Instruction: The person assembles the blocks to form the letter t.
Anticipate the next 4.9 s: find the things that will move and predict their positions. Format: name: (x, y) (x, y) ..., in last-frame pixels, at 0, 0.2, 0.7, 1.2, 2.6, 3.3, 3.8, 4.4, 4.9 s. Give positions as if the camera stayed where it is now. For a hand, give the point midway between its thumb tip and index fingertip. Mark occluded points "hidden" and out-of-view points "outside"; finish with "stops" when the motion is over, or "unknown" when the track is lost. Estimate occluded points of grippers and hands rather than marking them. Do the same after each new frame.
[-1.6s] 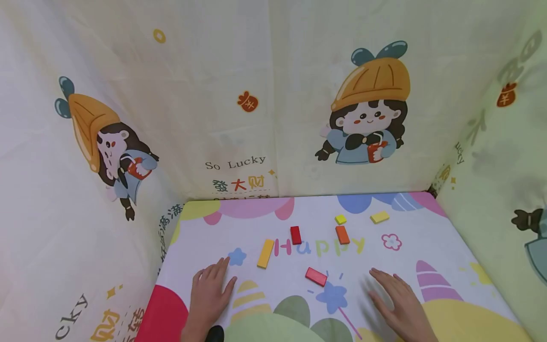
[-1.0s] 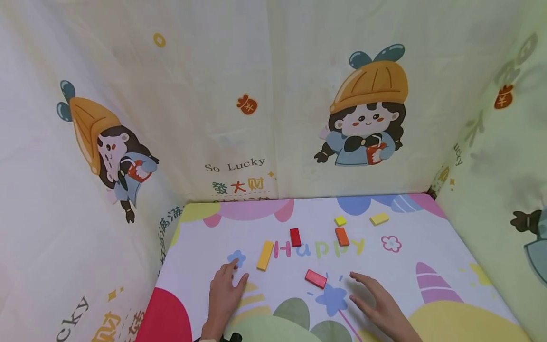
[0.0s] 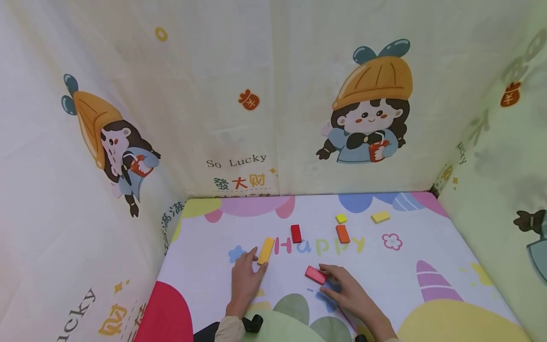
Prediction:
long yellow block: (266, 251) (266, 251) (266, 251) (266, 251) (280, 264) (290, 269) (296, 271) (300, 272) (303, 273)
pinkish red block: (315, 276) (315, 275) (316, 275) (315, 274) (319, 268) (317, 259) (314, 255) stops
left hand: (261, 259) (262, 259) (263, 258) (264, 258) (280, 273) (291, 280) (298, 280) (302, 283) (305, 284)
right hand: (320, 281) (317, 281) (316, 280) (314, 279) (317, 271) (315, 263) (313, 258) stops

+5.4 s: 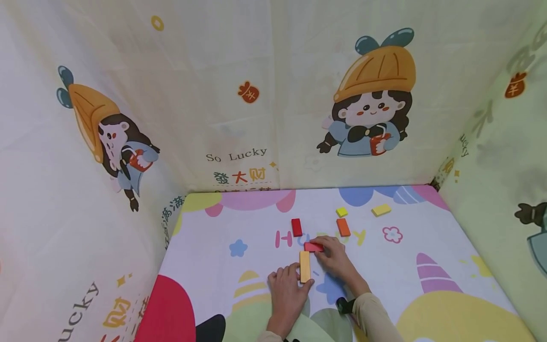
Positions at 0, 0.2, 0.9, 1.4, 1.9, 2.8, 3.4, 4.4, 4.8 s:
dark red block: (297, 227) (297, 227) (297, 227) (297, 227) (296, 227) (293, 233) (293, 236) (295, 245) (297, 246)
left hand: (307, 277) (308, 276) (306, 271) (293, 242) (298, 235) (294, 237) (297, 241) (298, 247) (300, 248)

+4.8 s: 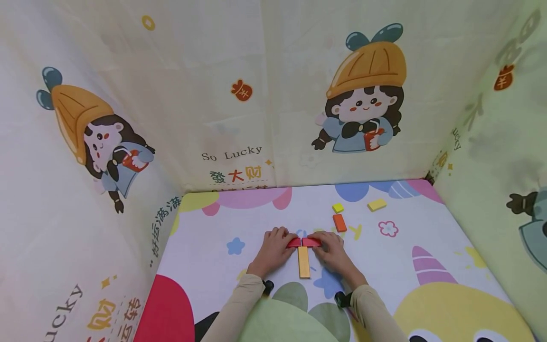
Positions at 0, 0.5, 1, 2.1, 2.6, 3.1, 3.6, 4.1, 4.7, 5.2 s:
left hand: (296, 245) (298, 245) (299, 245) (298, 244) (304, 252) stops
right hand: (311, 245) (310, 245) (310, 245) (310, 244) (313, 242) (310, 244) (310, 244) (309, 244) (312, 241) (337, 229)

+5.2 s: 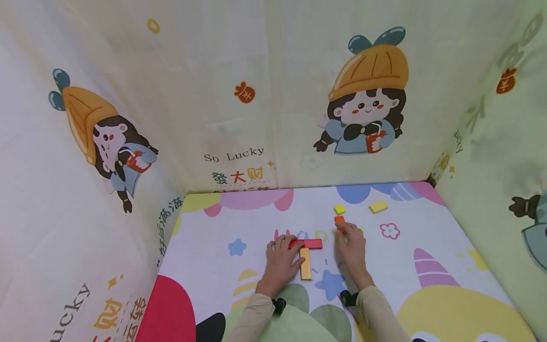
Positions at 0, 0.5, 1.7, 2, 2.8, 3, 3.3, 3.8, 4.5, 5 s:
orange block: (340, 223) (341, 225) (326, 226) (321, 227) (320, 226) (320, 227) (319, 226) (316, 227) stops
right hand: (339, 231) (343, 229) (327, 230) (324, 231) (322, 229) (321, 230) (321, 230) (319, 230) stops

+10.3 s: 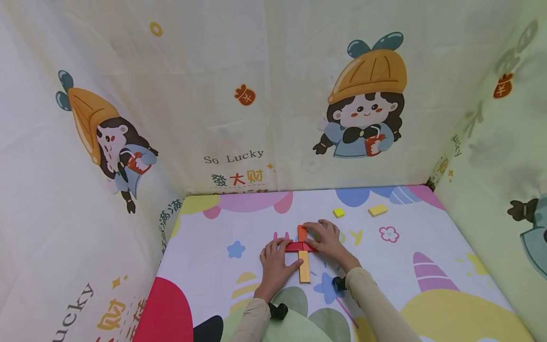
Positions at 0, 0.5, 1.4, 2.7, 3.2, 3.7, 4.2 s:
right hand: (304, 236) (309, 233) (306, 231) (303, 233) (309, 236) (311, 248) (310, 249)

